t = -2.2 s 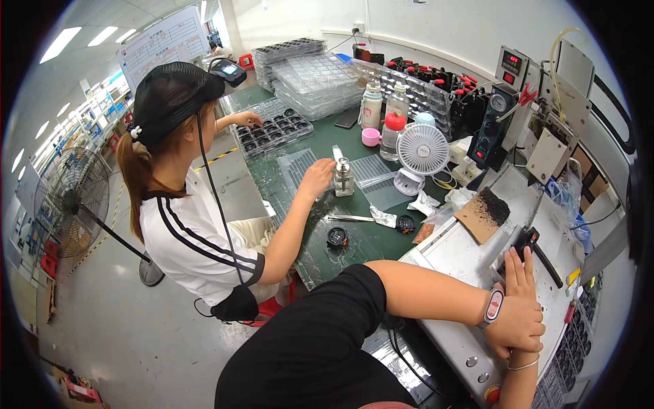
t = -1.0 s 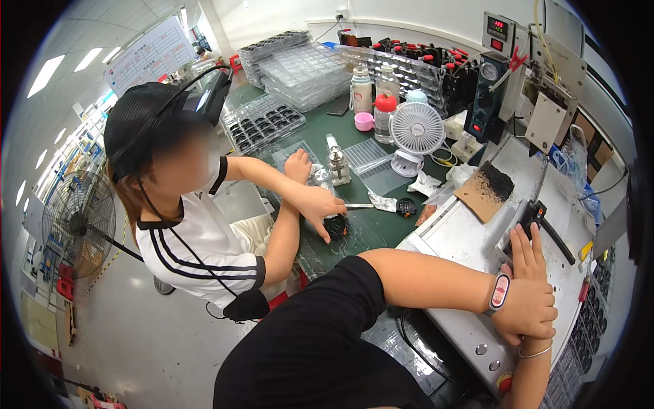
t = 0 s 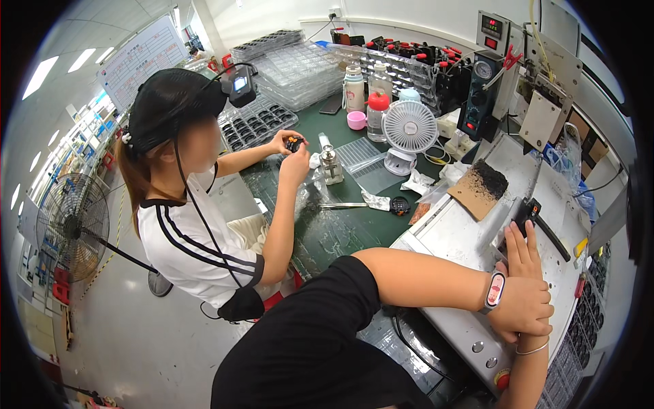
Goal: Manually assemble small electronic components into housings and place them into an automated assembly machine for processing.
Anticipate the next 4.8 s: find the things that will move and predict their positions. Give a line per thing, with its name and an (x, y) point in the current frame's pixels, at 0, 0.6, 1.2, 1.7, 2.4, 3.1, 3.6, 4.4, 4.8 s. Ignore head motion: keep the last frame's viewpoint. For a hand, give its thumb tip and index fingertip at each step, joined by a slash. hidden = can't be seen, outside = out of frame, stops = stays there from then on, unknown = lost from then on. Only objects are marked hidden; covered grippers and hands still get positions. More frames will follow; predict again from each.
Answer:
left hand: (512, 339)/(544, 329) (513, 339)/(544, 329) (513, 339)/(543, 330) (517, 339)/(508, 328) (528, 328)/(513, 320) (519, 340)/(509, 331) stops
right hand: (506, 265)/(510, 227) (506, 266)/(510, 228) (504, 265)/(510, 228) (553, 270)/(544, 280) (558, 258)/(534, 276) (535, 273)/(527, 286) (531, 275)/(536, 285) (537, 260)/(539, 268) (526, 271)/(530, 285)

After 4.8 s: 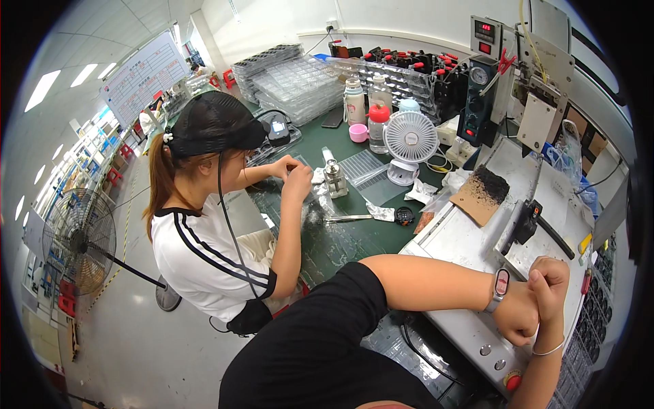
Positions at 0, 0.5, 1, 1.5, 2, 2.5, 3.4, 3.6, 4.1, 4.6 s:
right hand: (531, 273)/(535, 287) (537, 266)/(535, 285) (543, 262)/(536, 290) (546, 263)/(540, 287) (550, 263)/(537, 288) (559, 270)/(539, 291) (552, 268)/(539, 288) (555, 267)/(541, 287) (548, 261)/(537, 284) (543, 260)/(537, 285)

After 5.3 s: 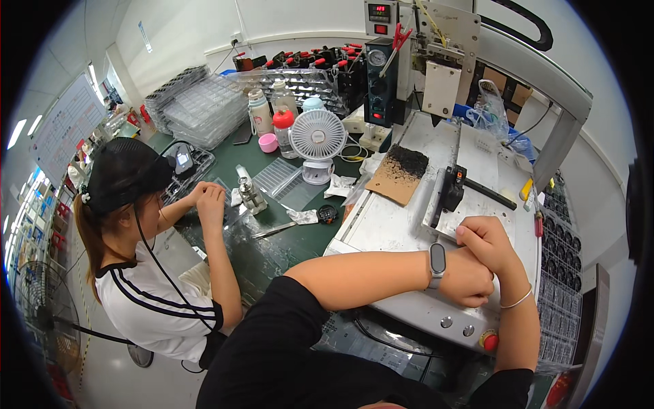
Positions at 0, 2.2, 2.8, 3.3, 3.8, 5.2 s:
left hand: (480, 301)/(472, 294) (480, 300)/(474, 292) (480, 300)/(475, 291) (481, 298)/(475, 291) (481, 300)/(477, 291) (491, 296)/(485, 287)
right hand: (459, 231)/(467, 243) (466, 225)/(470, 228) (464, 229)/(466, 230) (461, 232)/(465, 233) (462, 232)/(466, 234) (493, 387)/(465, 385)

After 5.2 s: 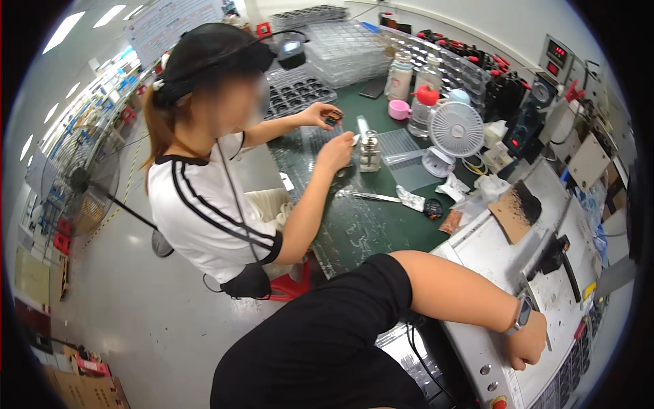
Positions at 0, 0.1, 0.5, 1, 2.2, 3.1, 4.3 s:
cardboard piece with black glue residue: (515, 212) (515, 212) (515, 212) (515, 212) (503, 204) (535, 213) (536, 218)
left hand: (518, 366)/(517, 355) (516, 369)/(516, 357) (528, 363)/(527, 352) (556, 253)/(562, 245) (529, 220)/(532, 188) (536, 234)/(525, 190) (538, 241)/(532, 199)
right hand: outside outside outside (440, 375)/(484, 356) (451, 359)/(486, 364) (448, 365)/(482, 369) (449, 364)/(481, 369)

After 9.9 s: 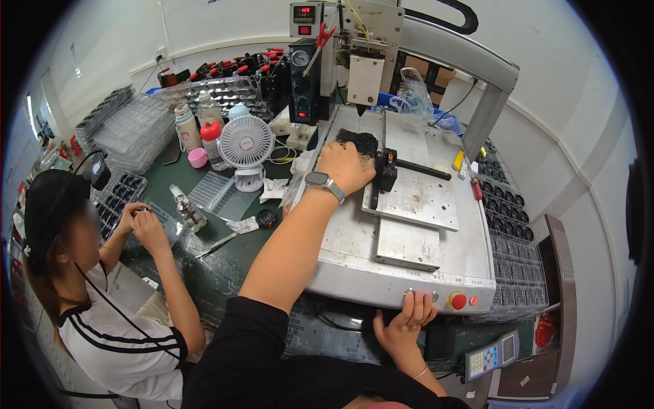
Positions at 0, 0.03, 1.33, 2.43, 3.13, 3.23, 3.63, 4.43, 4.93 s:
cardboard piece with black glue residue: hidden hidden (333, 126) hidden (335, 169) stops
right hand: (383, 313)/(409, 293) (383, 313)/(409, 293) (459, 320)/(478, 297) (484, 308)/(494, 291) (494, 219)/(498, 217) (490, 218)/(496, 215) (503, 224)/(511, 215) (517, 225)/(522, 220) (511, 233)/(516, 231)

